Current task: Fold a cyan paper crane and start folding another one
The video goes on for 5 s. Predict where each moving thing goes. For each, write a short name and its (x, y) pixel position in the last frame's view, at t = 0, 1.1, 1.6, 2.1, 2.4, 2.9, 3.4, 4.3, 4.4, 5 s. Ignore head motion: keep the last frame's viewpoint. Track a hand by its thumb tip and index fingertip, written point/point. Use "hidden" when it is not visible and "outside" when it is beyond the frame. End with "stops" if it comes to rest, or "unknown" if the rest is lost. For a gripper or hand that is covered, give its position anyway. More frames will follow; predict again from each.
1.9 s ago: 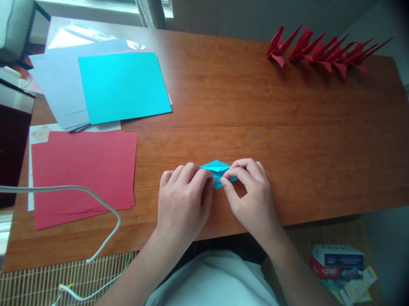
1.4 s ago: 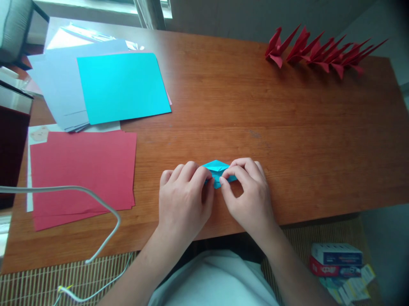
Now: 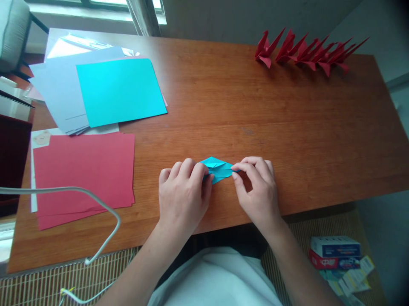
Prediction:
folded cyan paper crane: (213, 170) (211, 171) (212, 170) (211, 171) (212, 171) (211, 170) (206, 174) (201, 170) (206, 170) (214, 163)
left hand: (209, 174)/(205, 178) (183, 176)/(190, 170) (211, 197)/(219, 173) (218, 211)/(213, 172) (218, 212)/(211, 173) (216, 211)/(208, 172) (208, 204)/(205, 172) (200, 176)/(212, 168) (204, 174)/(211, 168) (214, 180)/(213, 162)
right hand: (237, 174)/(231, 171) (219, 174)/(216, 178) (220, 175)/(218, 172) (221, 178)/(213, 165) (224, 179)/(219, 163) (223, 179)/(226, 162) (225, 180)/(225, 173) (239, 176)/(235, 160) (228, 173)/(225, 158) (234, 167)/(231, 161)

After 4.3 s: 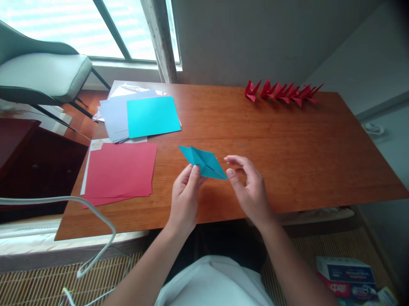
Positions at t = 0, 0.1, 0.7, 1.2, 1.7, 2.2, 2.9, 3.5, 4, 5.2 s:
folded cyan paper crane: (204, 163) (207, 166) (213, 162) stops
left hand: (203, 166)/(211, 164) (206, 166)/(211, 164) (213, 172)/(212, 162) (200, 197)/(218, 177) (205, 184)/(214, 172) (208, 178)/(213, 173) (208, 172)/(211, 172) stops
right hand: (230, 170)/(228, 159) (222, 168)/(221, 159) (227, 165)/(226, 162) (221, 164)/(217, 163) (220, 173)/(213, 168) (220, 175)/(217, 175) (220, 171)/(216, 174) (222, 169)/(220, 172) (221, 171)/(218, 173) (217, 173)/(214, 175)

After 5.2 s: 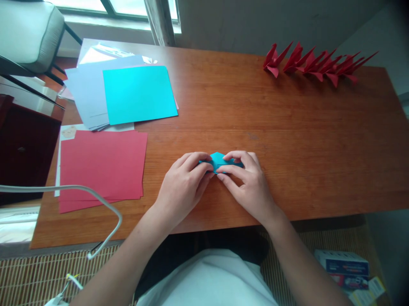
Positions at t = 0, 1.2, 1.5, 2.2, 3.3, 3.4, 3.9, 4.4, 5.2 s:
left hand: (212, 172)/(214, 172) (212, 167)/(213, 172) (212, 167)/(213, 171) (211, 166)/(213, 171) (213, 166)/(215, 170) (213, 167)/(215, 170) (213, 166)/(215, 170) (213, 166)/(215, 167) (193, 170)/(208, 163)
right hand: (222, 173)/(218, 176) (227, 167)/(226, 171) (227, 168)/(226, 172) (227, 167)/(226, 171) (227, 167)/(226, 171) (228, 168)/(227, 171) (228, 169)/(224, 165) (231, 167)/(225, 159) (223, 167)/(219, 164)

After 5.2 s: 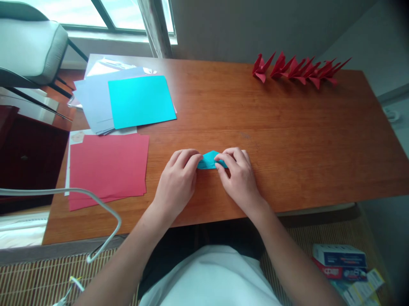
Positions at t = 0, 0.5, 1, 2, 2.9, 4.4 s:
folded cyan paper crane: (212, 161) (213, 161) (213, 161) (213, 169) stops
left hand: (191, 167)/(205, 160) (216, 195)/(214, 167) (205, 199)/(208, 169) (211, 192)/(213, 170) (205, 185)/(212, 176) (208, 175)/(210, 177)
right hand: (219, 164)/(215, 162) (223, 183)/(215, 168) (232, 183)/(224, 168) (232, 181)/(211, 175) (227, 182)/(221, 178) (221, 174)/(221, 176)

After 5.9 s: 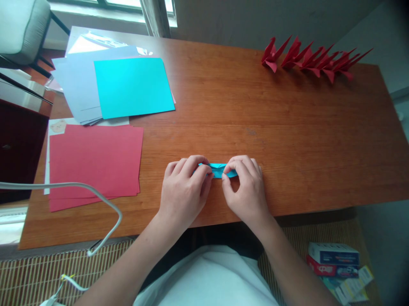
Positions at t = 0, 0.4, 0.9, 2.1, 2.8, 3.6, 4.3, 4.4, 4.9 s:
left hand: (209, 172)/(209, 175) (210, 173)/(211, 175) (211, 171)/(210, 174) (211, 171)/(209, 174) (213, 172)/(211, 172) (214, 198)/(221, 177) (217, 203)/(221, 179) (214, 202)/(219, 178) (204, 192)/(210, 171)
right hand: (227, 176)/(226, 176) (227, 177)/(224, 175) (226, 176)/(224, 175) (233, 178)/(223, 171) (221, 172)/(222, 170) (221, 171)/(222, 170) (221, 162)/(219, 167) (220, 165)/(220, 169) (222, 172)/(219, 173)

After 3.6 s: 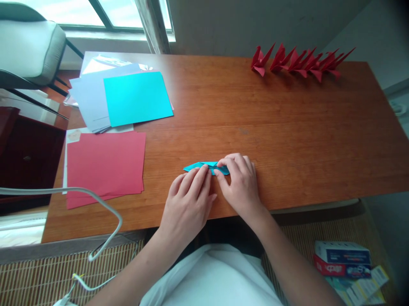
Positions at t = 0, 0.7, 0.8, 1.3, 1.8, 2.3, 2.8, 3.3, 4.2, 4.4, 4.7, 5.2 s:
folded cyan paper crane: (210, 167) (210, 169) (209, 169) (210, 173) (213, 164) (214, 169) (208, 162) (205, 167) (186, 161) (183, 161) (183, 163) (185, 166)
left hand: (211, 194)/(216, 174) (214, 198)/(217, 176) (211, 197)/(214, 175) (201, 188)/(204, 168) (214, 171)/(216, 168) (216, 174)/(217, 174) (210, 170)/(215, 165) (210, 175)/(213, 162) (190, 165)/(193, 159) (189, 163)/(190, 158) (189, 165)/(190, 160) (187, 164)/(182, 163)
right hand: (217, 169)/(218, 168) (217, 160)/(215, 165) (216, 163)/(216, 167) (218, 170)/(215, 170) (220, 168)/(225, 158) (215, 168)/(214, 165) (217, 166)/(218, 167) (214, 167)/(212, 166) (211, 183)/(212, 181) (209, 183)/(209, 181) (212, 178)/(211, 175) (189, 200)/(179, 192)

